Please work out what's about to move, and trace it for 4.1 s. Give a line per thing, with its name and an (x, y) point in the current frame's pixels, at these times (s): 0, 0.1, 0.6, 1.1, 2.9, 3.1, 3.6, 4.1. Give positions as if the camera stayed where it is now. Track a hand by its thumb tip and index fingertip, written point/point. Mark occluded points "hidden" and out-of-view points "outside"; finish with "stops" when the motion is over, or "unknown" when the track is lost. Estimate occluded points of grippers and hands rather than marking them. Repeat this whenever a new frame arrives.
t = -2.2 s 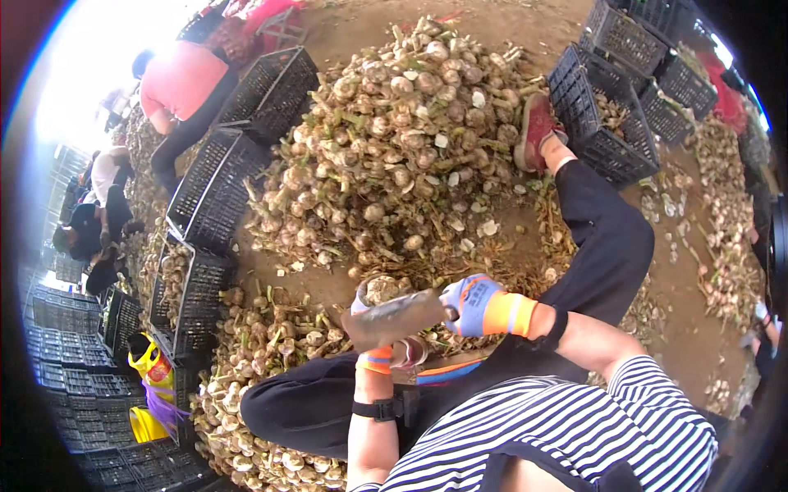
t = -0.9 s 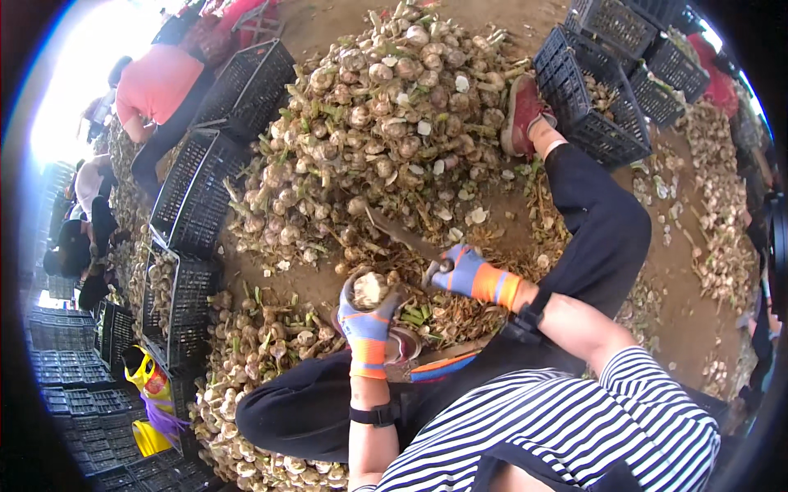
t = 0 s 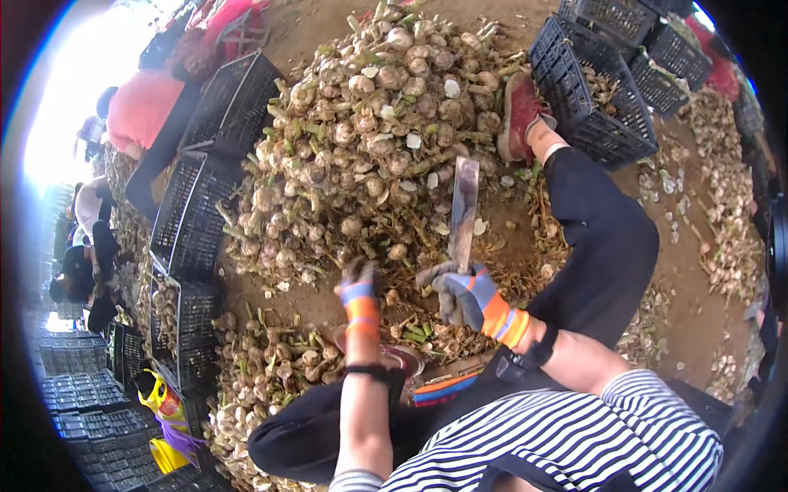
metal cleaver: (464, 212) (456, 223) (376, 310) (370, 352) (439, 228) (441, 225) (446, 217) (449, 213)
garlic bulb: (396, 252) (385, 264) (361, 288) (372, 316) hidden hidden hidden hidden
garlic bulb: hidden hidden hidden hidden (341, 294) (347, 296) (366, 279) (370, 295)
left hand: (368, 262)/(365, 257) (392, 263)/(371, 266) (364, 296)/(362, 288) (368, 318)/(373, 316) (359, 314)/(356, 314) (348, 309)/(345, 295) (371, 288)/(360, 275) (378, 306)/(366, 289)
right hand: (439, 281)/(426, 280) (434, 297)/(420, 295) (425, 329)/(428, 314) (434, 351)/(428, 333) (429, 293)/(418, 292) (429, 292)/(417, 290) (435, 286)/(423, 282) (434, 282)/(421, 279)

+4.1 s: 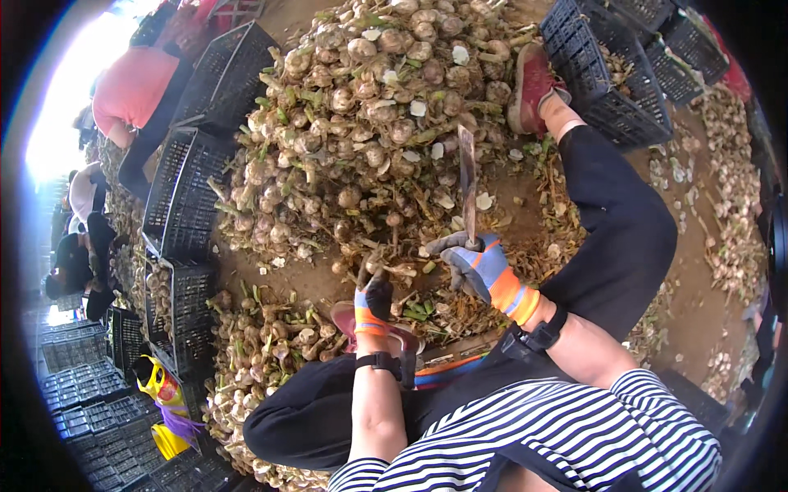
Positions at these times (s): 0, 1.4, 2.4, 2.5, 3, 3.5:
metal cleaver: (468, 182) (378, 313) (472, 173) (471, 182) (506, 170) (474, 183)
garlic bulb: (376, 263) (386, 277) (267, 316) hidden hidden hidden
garlic bulb: (394, 219) (394, 219) (394, 219) (394, 219) (231, 264) (128, 302)
left hand: (384, 275)/(373, 257) (400, 291)/(383, 276) (295, 314)/(298, 304) (387, 303)/(381, 290) (406, 244)/(386, 222) (164, 303)/(168, 292)
right hand: (447, 254)/(434, 251) (443, 314)/(438, 296) (445, 240)/(434, 241) (455, 239)/(442, 237) (468, 231)/(452, 230) (446, 249)/(433, 247)

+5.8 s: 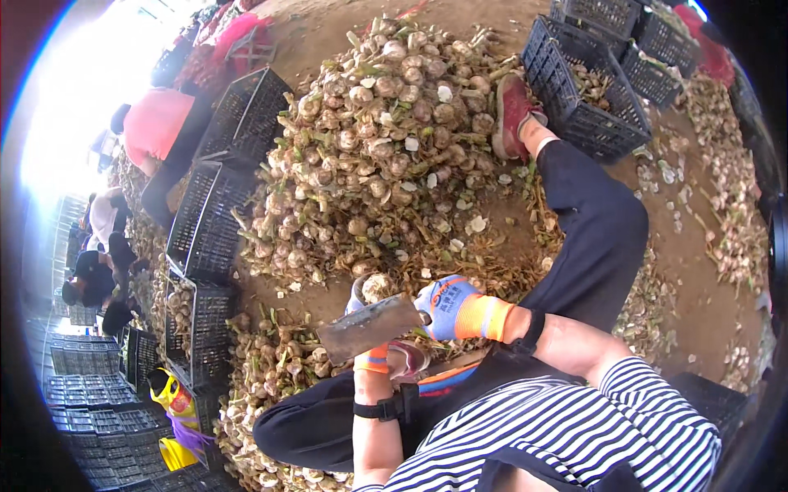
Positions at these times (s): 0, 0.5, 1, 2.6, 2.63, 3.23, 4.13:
metal cleaver: (371, 327) (377, 320) (380, 253) (386, 321) (382, 325) (381, 325) (390, 338)
garlic bulb: (378, 289) (380, 289) (349, 295) hidden hidden hidden hidden
garlic bulb: hidden hidden hidden (371, 283) (369, 286) (377, 291) (377, 310)
left hand: (370, 288)/(370, 274) (394, 297)/(375, 279) (361, 289)/(356, 282) (372, 285)/(368, 270) (370, 289)/(366, 273) (372, 293)/(370, 278) (350, 312)/(383, 305)
right hand: (431, 322)/(430, 314) (434, 324)/(427, 305) (416, 302)/(415, 300) (438, 321)/(438, 306) (438, 323)/(438, 310) (438, 318)/(431, 304) (433, 332)/(424, 313)

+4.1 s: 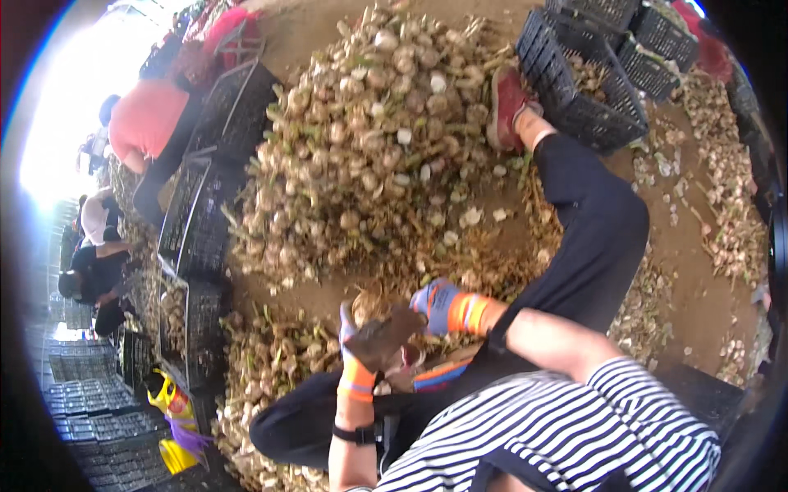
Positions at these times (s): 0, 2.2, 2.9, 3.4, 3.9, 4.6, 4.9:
metal cleaver: (384, 336) (449, 238) (452, 203) (441, 205) (363, 322) (372, 317) (375, 322)
garlic bulb: (371, 307) (268, 347) hidden hidden hidden hidden hidden
garlic bulb: (348, 219) (348, 219) (339, 208) (317, 225) (353, 288) (359, 300) (359, 305)
left hand: (343, 310)/(376, 303) (295, 324)/(274, 329) (359, 224)/(320, 221) (321, 246)/(327, 233) (352, 284)/(343, 267) (364, 287)/(345, 276) (374, 302)/(355, 288)
right hand: (428, 328)/(418, 310) (438, 265)/(432, 270) (428, 261)/(419, 262) (428, 266)/(417, 264) (423, 314)/(423, 301) (427, 315)/(414, 295) (421, 320)/(415, 304)

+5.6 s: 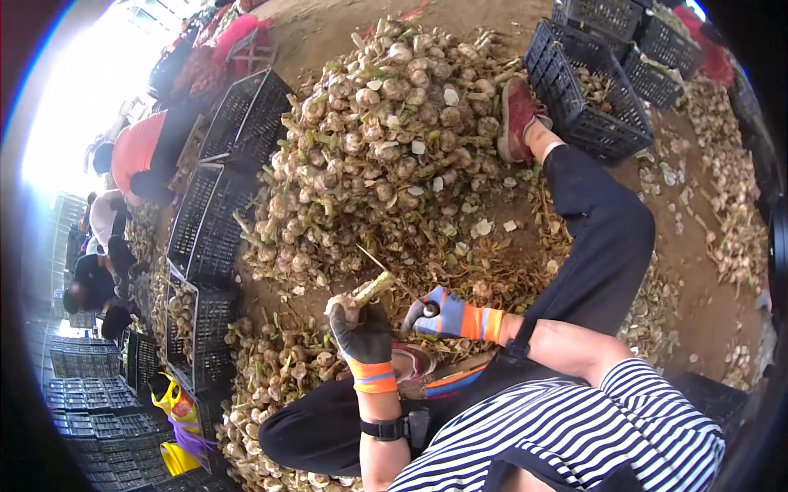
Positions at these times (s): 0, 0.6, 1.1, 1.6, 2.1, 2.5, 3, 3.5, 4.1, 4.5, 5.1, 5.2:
metal cleaver: (387, 271) (458, 216) (406, 260) (384, 323) (388, 325) (416, 235) (438, 226) (460, 217) (392, 302) (384, 324) (393, 268) (395, 256)
garlic bulb: hidden (354, 262) (376, 274) (387, 286) (390, 289) (369, 304) (258, 353) hidden hidden hidden hidden hidden
garlic bulb: hidden hidden hidden hidden hidden hidden hidden hidden (380, 275) (392, 286) (353, 293) (347, 300)
left hand: (336, 307)/(343, 297) (347, 256)/(355, 259) (391, 277)/(373, 261) (389, 287)/(377, 270) (396, 294)/(381, 275) (393, 301)/(361, 286) (249, 354)/(252, 342) (384, 254)/(377, 263) (372, 274)/(369, 260) (386, 287)/(383, 273) (368, 287)/(360, 282) (347, 293)/(353, 295)
right hand: (415, 329)/(410, 325) (443, 278)/(434, 279) (437, 290)/(437, 288) (448, 320)/(446, 311) (447, 324)/(442, 307) (442, 276)/(446, 274) (443, 292)/(443, 298) (444, 278)/(435, 276) (442, 308)/(444, 304) (446, 322)/(445, 309) (439, 286)/(430, 290) (424, 315)/(417, 316)

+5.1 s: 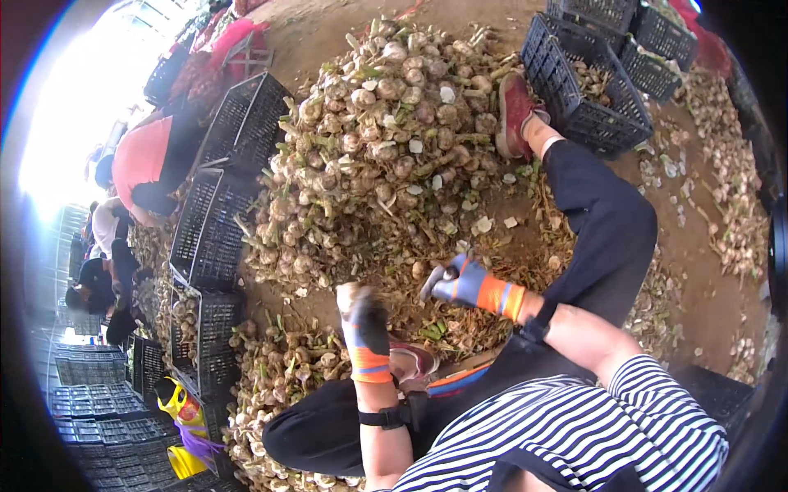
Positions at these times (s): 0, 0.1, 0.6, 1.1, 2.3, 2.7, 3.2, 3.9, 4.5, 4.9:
metal cleaver: (389, 272) (390, 260) (489, 177) (414, 240) (401, 246) (445, 224) (531, 183) (537, 185) (523, 191) (516, 191)
garlic bulb: hidden hidden hidden (396, 269) (352, 297) (291, 324) hidden hidden hidden hidden
left hand: (364, 291)/(356, 286) (344, 298)/(349, 300) (366, 288)/(365, 297) (405, 269)/(389, 255) (374, 292)/(365, 285) (294, 323)/(295, 319) (378, 260)/(358, 255) (437, 269)/(429, 240) (378, 306)/(364, 293) (387, 298)/(375, 284)
right hand: (436, 287)/(426, 292) (421, 317)/(415, 318) (450, 244)/(438, 243) (445, 280)/(441, 278) (432, 291)/(437, 293) (437, 302)/(441, 305) (489, 249)/(475, 251) (493, 246)/(479, 246) (482, 255)/(471, 257) (478, 257)/(467, 258)

